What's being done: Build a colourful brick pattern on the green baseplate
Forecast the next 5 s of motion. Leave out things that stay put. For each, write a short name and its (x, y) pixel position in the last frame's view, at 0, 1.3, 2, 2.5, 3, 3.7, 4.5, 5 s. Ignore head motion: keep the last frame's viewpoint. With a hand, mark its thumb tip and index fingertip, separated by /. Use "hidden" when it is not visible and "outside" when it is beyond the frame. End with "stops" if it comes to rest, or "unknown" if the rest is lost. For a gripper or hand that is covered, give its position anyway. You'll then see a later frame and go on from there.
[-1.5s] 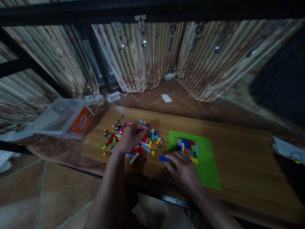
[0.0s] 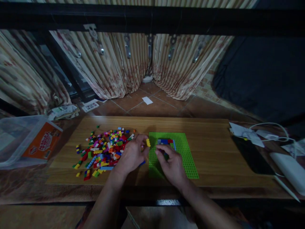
narrow yellow brick: (148, 142) hidden (166, 144) stops
left hand: (147, 147)/(150, 142) (161, 151)/(164, 142) (162, 152)/(164, 143) (163, 152)/(164, 144) (162, 151)/(164, 143) (154, 148)/(156, 143) (123, 131)/(124, 128) (117, 131)/(119, 128)
right hand: (158, 152)/(154, 148) (169, 144)/(165, 143) (171, 143)/(168, 140) (172, 142)/(170, 140) (171, 142)/(169, 140) (176, 139)/(174, 138) (152, 161)/(148, 160) (145, 168)/(139, 163)

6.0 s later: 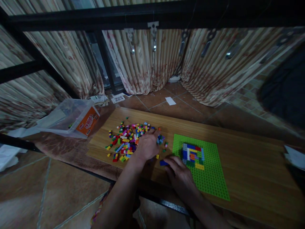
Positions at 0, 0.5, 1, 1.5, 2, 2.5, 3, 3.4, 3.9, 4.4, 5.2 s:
small green brick: hidden hidden (171, 143) (185, 153) (188, 155) (205, 147) (212, 154) (206, 154) (193, 152) (194, 152) hidden
small light blue brick: hidden hidden (170, 139) (174, 142) (178, 144) (183, 147) (180, 147) stops
left hand: (158, 144)/(162, 132) (156, 143)/(164, 134) (171, 143)/(173, 135) (186, 152)/(185, 149) (191, 154)/(187, 153) (185, 144)/(184, 146) (184, 144)/(182, 146) (185, 146)/(183, 149) stops
right hand: (168, 167)/(162, 162) (167, 165)/(162, 161) (172, 162)/(169, 156) (184, 156)/(182, 148) (187, 158)/(183, 152) (204, 150)/(202, 146) (211, 157)/(214, 153) (208, 157)/(206, 153) (196, 155)/(191, 150) (196, 153)/(195, 147) (193, 148)/(194, 143)

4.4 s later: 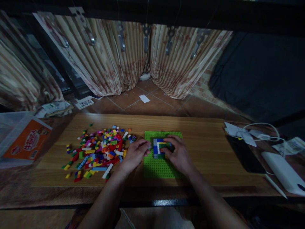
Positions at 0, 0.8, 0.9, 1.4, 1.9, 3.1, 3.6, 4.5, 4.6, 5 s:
left hand: (152, 143)/(151, 146) (151, 144)/(151, 147) (151, 145)/(151, 147) (151, 146)/(151, 148) (144, 148)/(146, 147) (161, 154)/(161, 144) (162, 154)/(161, 145) (157, 150)/(156, 139) (152, 147)/(152, 137) (131, 133)/(134, 142)
right hand: (165, 147)/(163, 141) (162, 142)/(163, 137) (161, 142)/(163, 136) (161, 142)/(161, 137) (169, 137)/(165, 136) (168, 144)/(165, 138) (168, 144)/(164, 138) (178, 137)/(175, 135) stops

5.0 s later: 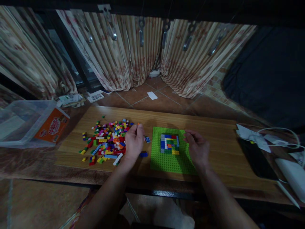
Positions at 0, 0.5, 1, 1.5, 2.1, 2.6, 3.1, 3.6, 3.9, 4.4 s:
wide yellow brick: (134, 146) (134, 146) (134, 146) (134, 146) (134, 146) (134, 146) (134, 146) (143, 148) (175, 144) (174, 151)
left hand: (142, 126)/(143, 134) (133, 122)/(131, 135) (135, 123)/(133, 135) (137, 123)/(135, 136) (136, 123)/(136, 136) (113, 118)/(115, 131) (108, 118)/(112, 129) (112, 118)/(115, 128) (130, 122)/(131, 132) (158, 140)/(157, 144)
right hand: (187, 133)/(185, 132) (165, 149)/(161, 146) (147, 161)/(142, 154) (147, 163)/(140, 155) (146, 161)/(140, 156) (143, 164)/(138, 160) (138, 153)/(136, 144) (143, 153)/(141, 144) (173, 148)/(175, 141) (175, 154)/(175, 153)

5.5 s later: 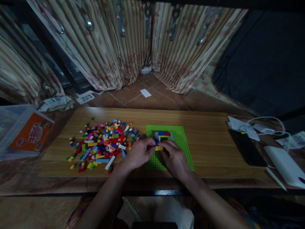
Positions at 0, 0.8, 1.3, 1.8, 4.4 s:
right hand: (163, 151)/(156, 146) (163, 148)/(161, 150) (162, 148)/(160, 149) (169, 141)/(168, 143) (135, 141)/(134, 137)

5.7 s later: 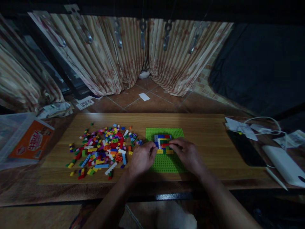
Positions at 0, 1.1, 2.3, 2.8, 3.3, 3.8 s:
left hand: (156, 148)/(156, 152) (157, 149)/(158, 149) (160, 152)/(161, 144) (164, 157)/(161, 144) (163, 157)/(160, 143) (126, 136)/(130, 133)
right hand: (171, 145)/(168, 145) (168, 144)/(165, 144) (170, 140)/(172, 141) (168, 141)/(171, 142) (169, 140)/(171, 142) (173, 138)/(173, 138)

